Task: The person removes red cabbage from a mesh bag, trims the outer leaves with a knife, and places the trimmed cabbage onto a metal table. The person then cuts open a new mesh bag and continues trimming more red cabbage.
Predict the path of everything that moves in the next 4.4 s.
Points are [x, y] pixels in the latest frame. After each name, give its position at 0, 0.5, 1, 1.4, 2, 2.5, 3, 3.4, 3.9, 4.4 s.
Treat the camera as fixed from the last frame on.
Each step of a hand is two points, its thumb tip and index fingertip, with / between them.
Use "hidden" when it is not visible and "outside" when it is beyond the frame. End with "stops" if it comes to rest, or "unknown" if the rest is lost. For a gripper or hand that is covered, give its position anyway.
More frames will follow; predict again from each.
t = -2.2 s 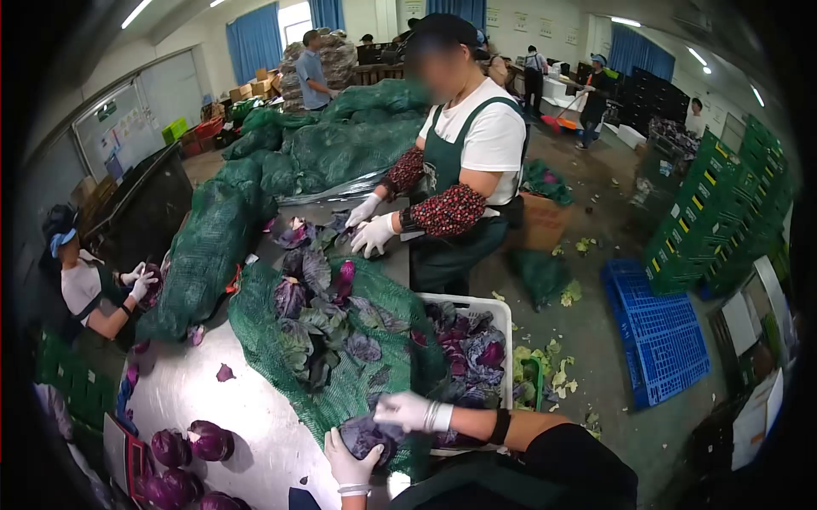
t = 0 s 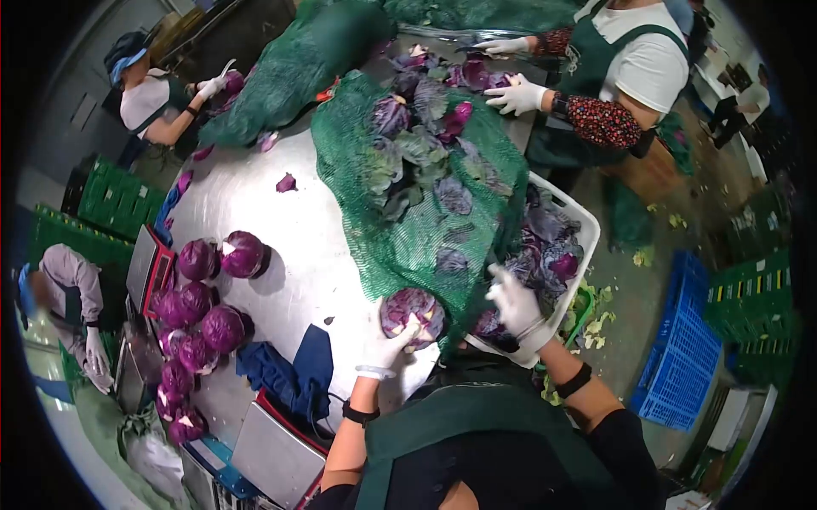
red cabbage: [412, 317] [410, 326] [417, 321] [414, 309] [402, 320] [396, 323] [391, 308] [405, 297] [393, 308] [393, 310]
knife with wooden handle: hidden [476, 273] [468, 258] [455, 260] [434, 263] [444, 255] [430, 266] [418, 275] [437, 246] hidden
left hand: [418, 329]/[380, 299] [404, 343]/[386, 305] [412, 337]/[395, 298] [394, 320]/[375, 304] [403, 343]/[380, 298] [395, 347]/[363, 309] [358, 310]/[376, 308] [421, 311]/[378, 280] [384, 335]/[364, 295] [391, 311]/[355, 295]
right hand: [492, 291]/[496, 265] [470, 271]/[470, 274] [463, 266]/[471, 265] [455, 309]/[462, 301] [433, 272]/[439, 268] [438, 262]/[441, 261] [441, 278]/[441, 258] [423, 284]/[421, 264] [434, 263]/[447, 250] [436, 311]/[438, 299]

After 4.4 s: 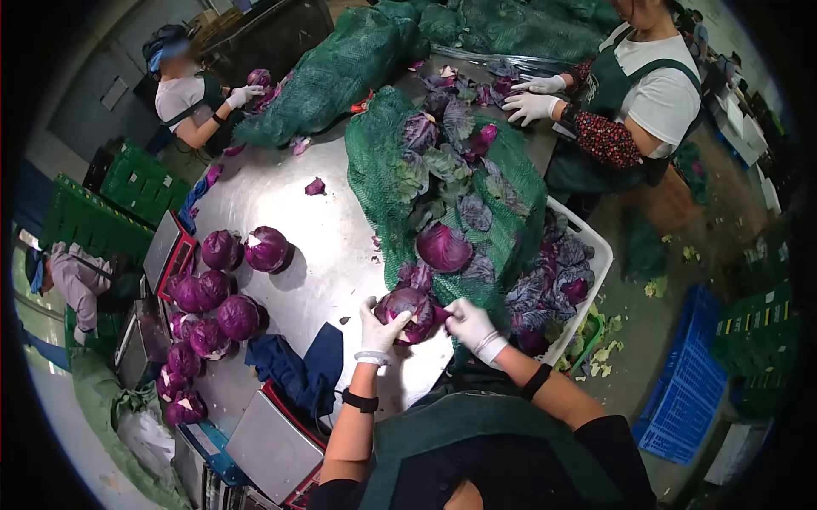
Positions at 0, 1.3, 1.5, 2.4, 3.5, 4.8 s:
red cabbage: [407, 315] [425, 318] [414, 319] [377, 327] [302, 326] [239, 318]
red cabbage: [433, 175] [433, 175] [433, 175] [433, 175] [433, 175] [405, 190]
knife with wooden handle: hidden [411, 300] [455, 257] [439, 254] [472, 267] hidden
left hand: [406, 315]/[373, 298] [422, 343]/[410, 288] [408, 348]/[394, 294] [387, 347]/[351, 305] [291, 336]/[295, 315] [397, 225]/[393, 231]
right hand: [449, 319]/[451, 308] [430, 311]/[437, 304] [457, 282]/[462, 280] [433, 283]/[445, 254] [478, 288]/[472, 267] [432, 203]/[423, 183]

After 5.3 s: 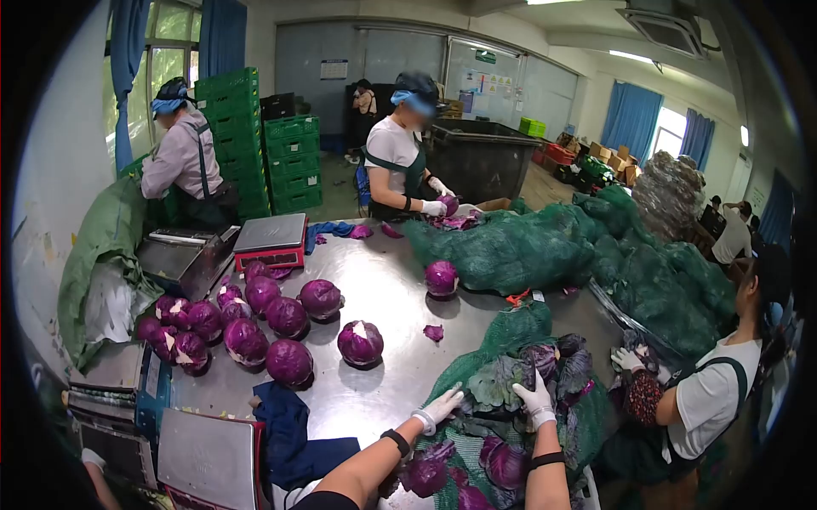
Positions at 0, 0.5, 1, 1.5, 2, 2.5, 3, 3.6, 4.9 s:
red cabbage: [498, 388] [505, 411] [486, 470] [476, 475] [413, 496] [445, 503] outside outside [440, 484]
knife with wooden handle: hidden hidden hidden hidden hidden outside outside [497, 498] [454, 494]
left hand: [464, 396]/[458, 387] [474, 401]/[474, 393] [459, 493]/[452, 462] [478, 500]/[471, 459] outside/[400, 474] outside/[430, 499] outside/[452, 494] outside/[421, 479] [432, 490]/[429, 447]
right hand: [509, 390]/[537, 368] [484, 455]/[532, 422] [508, 493]/[514, 481] [494, 485]/[506, 477] [514, 492]/[522, 484] outside [484, 481]/[495, 479] outside/[512, 507] [447, 509]/[451, 507]

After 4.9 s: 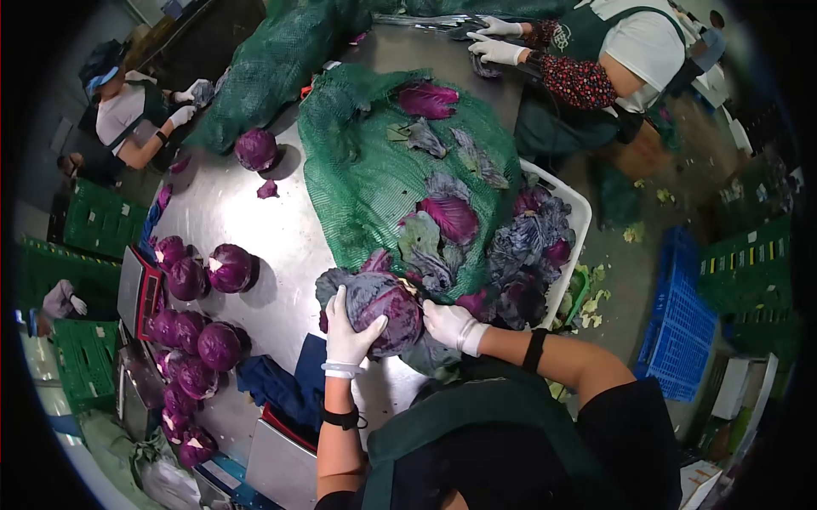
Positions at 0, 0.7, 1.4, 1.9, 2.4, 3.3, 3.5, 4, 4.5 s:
red cabbage: [384, 314] [387, 325] [406, 308] [396, 344] [397, 325] [403, 340] [414, 331] [399, 344] [416, 340]
knife with wooden handle: [419, 298] [418, 297] [451, 249] [557, 244] [449, 301] [455, 245] [400, 327] [409, 314] [418, 302]
left hand: [388, 323]/[343, 290] [402, 344]/[347, 318] [399, 317]/[345, 293] [384, 363]/[353, 339] [397, 338]/[349, 304] [409, 364]/[364, 331] [423, 348]/[377, 316] [407, 367]/[363, 335] [428, 349]/[383, 324]
right hand: [429, 317]/[432, 311] [434, 318]/[422, 285] [460, 270]/[456, 241] [554, 260]/[560, 239] [466, 315]/[457, 301] [461, 266]/[457, 255] [431, 328]/[417, 291] [419, 334]/[410, 297] [440, 312]/[432, 296]

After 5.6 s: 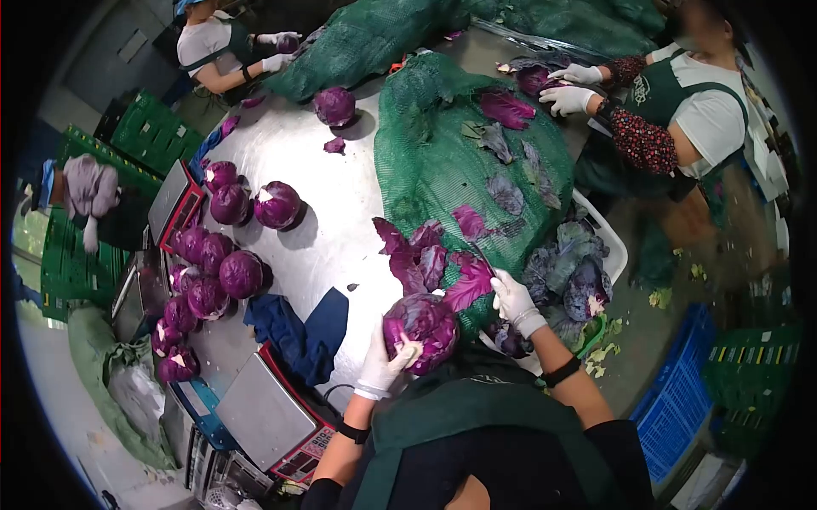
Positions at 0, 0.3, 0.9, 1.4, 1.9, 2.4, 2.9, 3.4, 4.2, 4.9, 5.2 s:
red cabbage: [421, 333] [440, 334] [425, 317] [418, 311] [429, 309] [411, 316] [427, 308] [416, 330] [395, 324] [371, 304] [388, 293]
knife with wooden handle: [486, 265] [428, 300] [435, 293] [486, 257] [432, 279] [439, 268] [446, 258] [452, 249] [411, 316] [405, 275] [402, 257]
left hand: [414, 348]/[383, 314] [448, 349]/[409, 303] [430, 350]/[398, 297] [422, 337]/[380, 293] [439, 326]/[399, 286] [405, 352]/[374, 305] [438, 331]/[397, 286] [421, 373]/[397, 321] [402, 343]/[359, 310] [316, 311]/[353, 289] [331, 289]/[369, 270]
right hand: [489, 284]/[492, 267] [448, 313]/[455, 299] [445, 316]/[453, 291] [487, 278]/[490, 264] [449, 293]/[445, 259] [484, 267]/[479, 258] [435, 302]/[434, 268] [459, 264]/[463, 258] [413, 334]/[415, 290] [474, 287]/[478, 258] [412, 300]/[420, 286]

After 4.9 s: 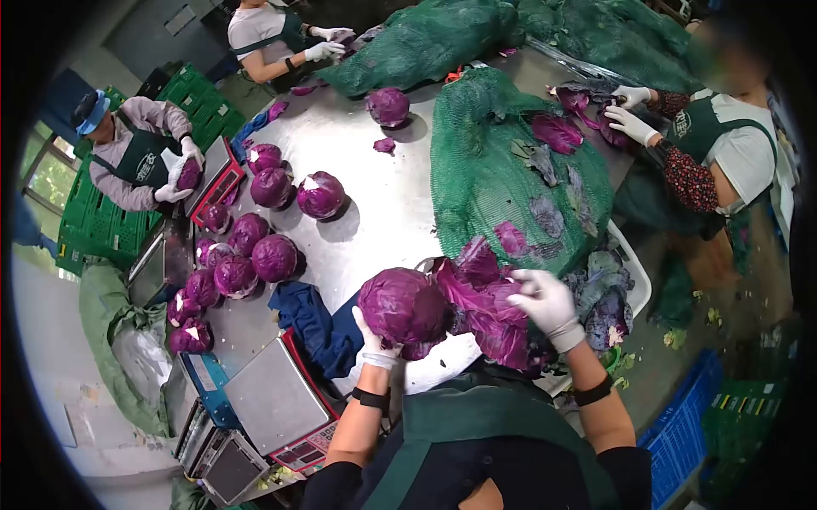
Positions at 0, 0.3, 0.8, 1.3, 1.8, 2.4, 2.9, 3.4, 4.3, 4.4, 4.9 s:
red cabbage: [274, 258] [274, 258] [274, 258] [274, 258] [274, 258] [278, 256] [280, 254] [250, 266] stops
red cabbage: [402, 306] [421, 297] [421, 285] [406, 281] [383, 277] [254, 225] [257, 216] stops
knife with wooden handle: [449, 281] [449, 264] [416, 291] [462, 265] [504, 240] [537, 265] [555, 279] [569, 291] [402, 75] [400, 88] [381, 142]
dark leafy red cabbage: hidden hidden hidden hidden hidden hidden [515, 106] [515, 106] [401, 249] [400, 252] [403, 260]
red cabbage: [388, 106] [388, 106] [388, 106] [388, 106] [388, 106] [388, 106] [388, 106] [388, 106] [388, 106] [391, 108] [367, 153]
bunch of purple cabbage leaves: [485, 303] [485, 303] [485, 303] [485, 303] [485, 303] [454, 264] [471, 278] [554, 328] hidden hidden hidden
left hand: [350, 305]/[389, 288] [370, 285]/[409, 272] [377, 280]/[406, 274] [395, 300]/[407, 268] [352, 285]/[366, 259] [220, 267]/[231, 256] [323, 250]/[309, 232] [350, 199]/[326, 182] [409, 277]/[389, 252] [400, 280]/[384, 253] [349, 219]/[348, 219]
right hand: [512, 302]/[519, 275] [454, 306]/[462, 294] [438, 309]/[439, 290] [431, 313]/[437, 250] [490, 262]/[493, 230] [541, 248]/[511, 253] [452, 275]/[462, 259] [570, 307]/[574, 291] [385, 92]/[408, 75] [382, 97]/[406, 81] [363, 141]/[365, 133]

